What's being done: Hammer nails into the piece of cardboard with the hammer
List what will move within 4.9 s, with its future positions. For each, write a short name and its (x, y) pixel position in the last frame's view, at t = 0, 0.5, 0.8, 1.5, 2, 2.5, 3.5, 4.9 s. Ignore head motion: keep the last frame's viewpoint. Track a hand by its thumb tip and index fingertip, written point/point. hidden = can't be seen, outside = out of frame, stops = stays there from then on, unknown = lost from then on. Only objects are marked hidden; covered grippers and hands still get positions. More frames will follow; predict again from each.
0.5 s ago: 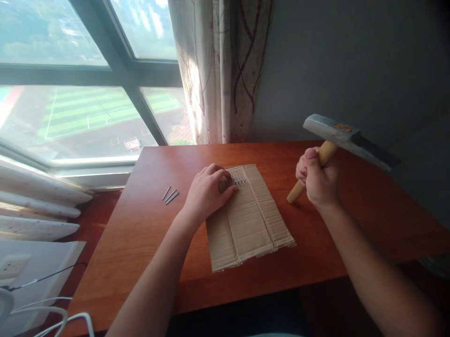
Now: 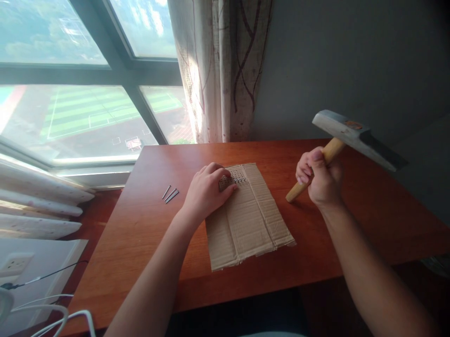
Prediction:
hammer with wooden handle: (330, 152) (336, 152) (342, 152) (345, 153) (344, 152) (346, 154) (272, 167) (251, 169)
steel nail: (167, 192) (168, 191) (169, 190) (217, 172) (233, 177) (234, 177) (233, 180) (232, 180)
left hand: (234, 185)/(230, 179) (187, 165)/(185, 164) (172, 190)/(164, 195) (214, 176)/(212, 173) (229, 179)/(230, 180) stops
right hand: (315, 150)/(314, 169) (322, 150)/(320, 172) (326, 150)/(325, 173) (328, 151)/(326, 172) (326, 150)/(325, 172) (329, 151)/(329, 173) (267, 178)/(284, 185) (249, 174)/(272, 186)

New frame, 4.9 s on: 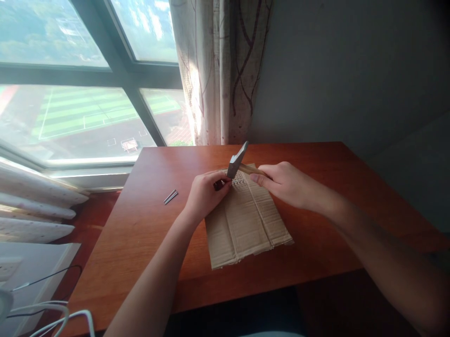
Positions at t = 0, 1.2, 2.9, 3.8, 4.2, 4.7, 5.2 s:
hammer with wooden handle: (250, 170) (248, 173) (300, 153) (328, 158) (331, 158) (337, 157) (337, 157)
steel nail: (170, 195) (170, 195) (170, 195) (170, 195) (174, 193) (191, 172) (228, 178)
left hand: (228, 184)/(231, 184) (229, 185)/(232, 186) (230, 187)/(229, 180) (183, 173)/(181, 171) (175, 192)/(170, 196) (192, 175)/(188, 172) (227, 181)/(224, 180)
right hand: (248, 175)/(270, 187) (249, 178)/(266, 190) (284, 152)/(295, 170) (313, 157)/(314, 176) (318, 158)/(317, 176) stops

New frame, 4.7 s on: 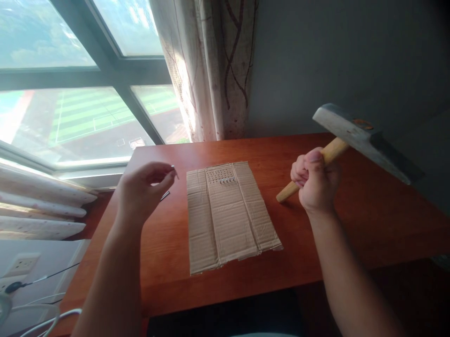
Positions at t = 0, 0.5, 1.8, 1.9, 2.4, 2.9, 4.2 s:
hammer with wooden handle: (332, 151) (331, 150) (325, 152) (309, 152) (239, 165) (229, 162) (229, 173)
steel nail: (175, 172) (214, 177) (216, 179) (215, 180) (214, 180) (215, 179) (217, 184)
left hand: (176, 175)/(173, 171) (213, 180)/(211, 179) (214, 182)/(214, 182) (213, 181)/(214, 182) (213, 182)/(215, 183) (211, 184)/(215, 183) (216, 187)/(216, 181)
right hand: (313, 150)/(312, 172) (311, 151)/(312, 173) (306, 152)/(307, 174) (293, 153)/(299, 173) (238, 174)/(261, 184) (224, 171)/(256, 181) (227, 178)/(246, 190)

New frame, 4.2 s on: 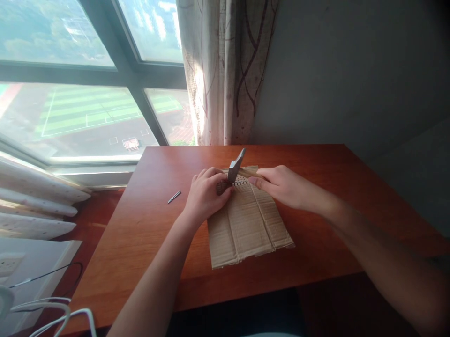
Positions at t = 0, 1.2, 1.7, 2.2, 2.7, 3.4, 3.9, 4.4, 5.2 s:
hammer with wooden handle: (250, 174) (322, 152) (328, 155) (340, 156) stops
steel nail: (174, 197) (174, 197) (177, 195) (180, 193) (181, 193) (178, 190) (209, 175) (226, 168) (230, 180)
left hand: (231, 188)/(231, 182) (231, 187)/(231, 183) (193, 167)/(193, 161) (181, 192)/(177, 191) (182, 194)/(178, 197) (181, 192)/(177, 193) (209, 176)/(204, 172) (225, 170)/(223, 168) (228, 182)/(227, 181)
right hand: (249, 178)/(265, 191) (311, 150)/(308, 171) (318, 156)/(314, 176) (330, 153)/(321, 174) (330, 156)/(318, 175) (332, 155)/(320, 177) stops

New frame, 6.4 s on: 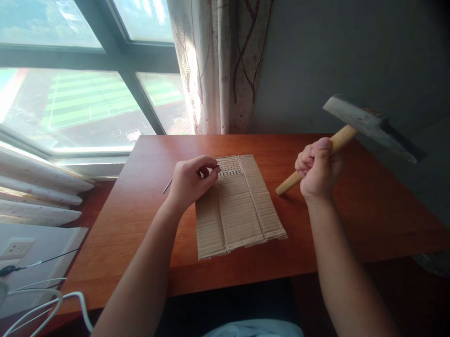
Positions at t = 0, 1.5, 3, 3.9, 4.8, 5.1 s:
hammer with wooden handle: (340, 139) (252, 155) (235, 159) (234, 165) (237, 162) (295, 143)
left hand: (218, 171)/(216, 170) (217, 173)/(219, 173) (216, 176)/(218, 177) stops
right hand: (326, 137)/(318, 165) (247, 161)/(264, 174) (238, 157)/(252, 179) (235, 163)/(249, 183) (238, 164)/(253, 182) (277, 145)/(289, 162)

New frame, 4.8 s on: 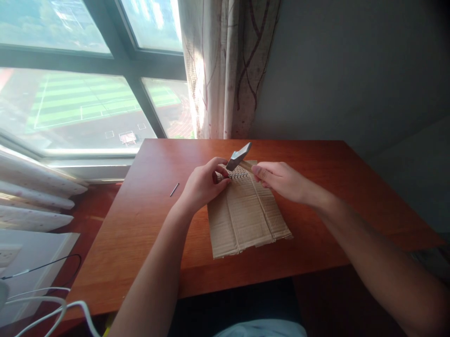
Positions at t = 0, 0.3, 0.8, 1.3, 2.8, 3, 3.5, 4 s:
hammer with wooden handle: (249, 166) (302, 150) (343, 152) (346, 152) (341, 154) (341, 154) (341, 154) (284, 159)
steel nail: (174, 189) (174, 189) (174, 189) (179, 186) (228, 173) stops
left hand: (226, 182)/(228, 168) (226, 180)/(229, 172) (180, 169)/(178, 169) (175, 190)/(175, 191) (224, 175)/(224, 175) stops
right hand: (251, 168)/(263, 185) (287, 151)/(297, 166) (327, 148)/(326, 171) (329, 150)/(327, 172) (325, 152)/(324, 174) (323, 152)/(325, 174) (324, 152)/(325, 173) (274, 163)/(285, 176)

